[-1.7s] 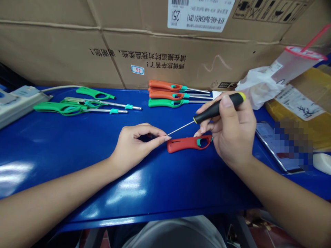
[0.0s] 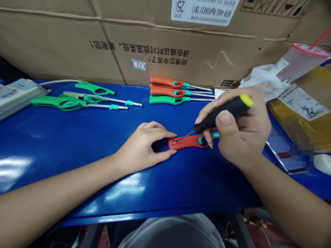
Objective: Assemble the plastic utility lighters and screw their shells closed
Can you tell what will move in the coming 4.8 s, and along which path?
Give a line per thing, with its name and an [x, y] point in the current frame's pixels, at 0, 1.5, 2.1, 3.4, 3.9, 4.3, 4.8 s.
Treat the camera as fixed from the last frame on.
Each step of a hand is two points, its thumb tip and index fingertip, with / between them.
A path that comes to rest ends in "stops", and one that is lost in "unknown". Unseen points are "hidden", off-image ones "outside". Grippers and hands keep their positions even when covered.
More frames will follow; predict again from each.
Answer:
black and yellow screwdriver: [217, 118] [217, 118] [213, 121] [212, 122] [202, 120] [184, 113] [177, 114]
right hand: [218, 113]/[218, 109] [216, 118]/[218, 108] [204, 130]/[210, 115] [211, 121]/[213, 113] [197, 122]/[200, 99] [177, 119]/[167, 90] [171, 122]/[155, 91]

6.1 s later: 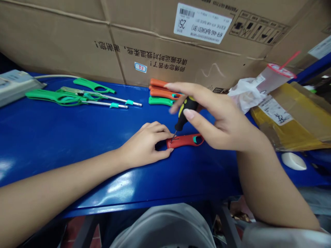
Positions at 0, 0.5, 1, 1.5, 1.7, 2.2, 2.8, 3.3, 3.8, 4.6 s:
right hand: [180, 117]/[164, 100] [181, 116]/[174, 102] [177, 122]/[165, 105] [177, 119]/[162, 98] [176, 123]/[166, 105] [184, 119]/[167, 98] [182, 122]/[170, 103] [182, 122]/[167, 102] [179, 124]/[169, 103] [178, 122]/[166, 105]

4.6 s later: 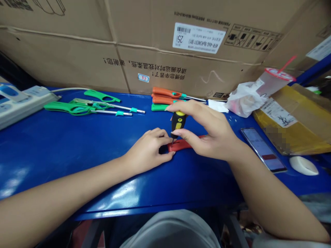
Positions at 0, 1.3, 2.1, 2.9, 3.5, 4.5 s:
black and yellow screwdriver: [178, 124] [198, 121] [198, 121] [196, 122] [196, 122] [199, 120]
red utility lighter: [186, 144] [178, 132] [177, 112] [174, 98] [171, 99] [171, 99]
green lighter shell half: [68, 107] [68, 107] [68, 107] [68, 107] [68, 107] [81, 115]
lighter mechanism with fuel tank and metal tube: [98, 112] [98, 112] [98, 112] hidden hidden [114, 126]
left hand: [172, 152]/[174, 147] [166, 133]/[164, 132] [163, 111]/[167, 108] [166, 96]/[165, 95] [151, 99]/[153, 96] [115, 127]/[118, 129]
right hand: [178, 129]/[166, 115] [193, 134]/[190, 134] [199, 119]/[196, 114] [196, 124]/[194, 122] [198, 123]/[194, 122] [201, 123]/[196, 120]

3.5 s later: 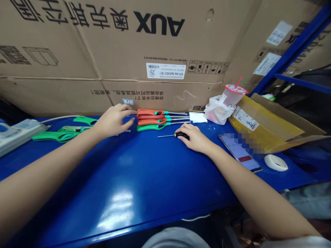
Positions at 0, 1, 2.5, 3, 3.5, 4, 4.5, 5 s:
green lighter shell half: [55, 136] [66, 144] [156, 165] [159, 155] [154, 153] [154, 153] [154, 153] [161, 147]
lighter mechanism with fuel tank and metal tube: hidden [98, 149] hidden [174, 164] [170, 164] [161, 166] [162, 168] [168, 163]
small teal trigger: hidden hidden [161, 166] [165, 168] [165, 169] [165, 169] [166, 170] [170, 166]
left hand: [134, 120]/[136, 116] [100, 150]/[104, 151] [146, 170]/[152, 164] [145, 159]/[151, 154] [147, 176]/[149, 167] [149, 174]/[155, 167] [150, 176]/[153, 169] [154, 171]/[155, 163]
right hand: [179, 136]/[175, 135] [182, 135]/[177, 133] [171, 167]/[171, 162] [177, 153]/[180, 158] [172, 165]/[171, 163] [167, 168]/[164, 169] [168, 160]/[163, 156] [167, 152]/[165, 145]

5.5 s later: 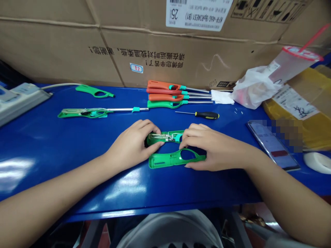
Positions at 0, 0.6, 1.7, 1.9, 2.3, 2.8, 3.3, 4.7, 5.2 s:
green lighter shell half: [170, 138] [171, 136] [171, 130] [171, 130] [171, 130] [171, 130] [171, 130] [171, 124] [175, 127]
lighter mechanism with fuel tank and metal tube: [173, 137] [176, 134] [183, 141] [183, 140] [181, 136] [185, 133] [187, 131] [188, 134] [188, 134]
small teal trigger: [178, 138] [178, 137] [193, 147] [197, 149] stops
left hand: [163, 141]/[159, 137] [162, 134]/[163, 131] [165, 143]/[169, 139] [168, 155]/[166, 149] [168, 163]/[168, 154] [163, 142]/[169, 139] [162, 139]/[165, 135] [155, 129]/[161, 123] [161, 138]/[166, 126]
right hand: [187, 167]/[182, 153] [184, 135]/[184, 134] [188, 145]/[191, 143] [188, 141]/[190, 141] [187, 138]/[185, 137] [197, 145]/[197, 146] [195, 131]/[196, 133] [203, 134]/[198, 137] [201, 135]/[200, 135]

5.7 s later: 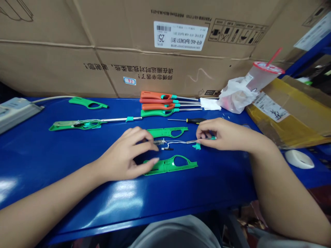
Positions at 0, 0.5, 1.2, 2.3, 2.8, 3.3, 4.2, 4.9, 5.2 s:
lighter mechanism with fuel tank and metal tube: [182, 142] [174, 141] [174, 141] [174, 141] [174, 141] [174, 141] [174, 141] [171, 142] [170, 141]
small teal trigger: [197, 147] [194, 150] [177, 144] [170, 152] [170, 155] [177, 157] [174, 159] stops
left hand: [157, 158]/[159, 151] [158, 168]/[159, 160] [159, 154]/[165, 141] [164, 156]/[165, 154] [167, 160]/[168, 155] [163, 165]/[165, 159] [162, 166]/[165, 159] [154, 146]/[156, 140] [155, 145]/[157, 141]
right hand: [200, 143]/[200, 144] [199, 153]/[192, 149] [177, 141]/[175, 141] [170, 160]/[166, 151] [175, 160]/[169, 155] [180, 161]/[176, 159] [180, 164]/[180, 157] [179, 147]/[176, 149] [174, 150]/[173, 146]

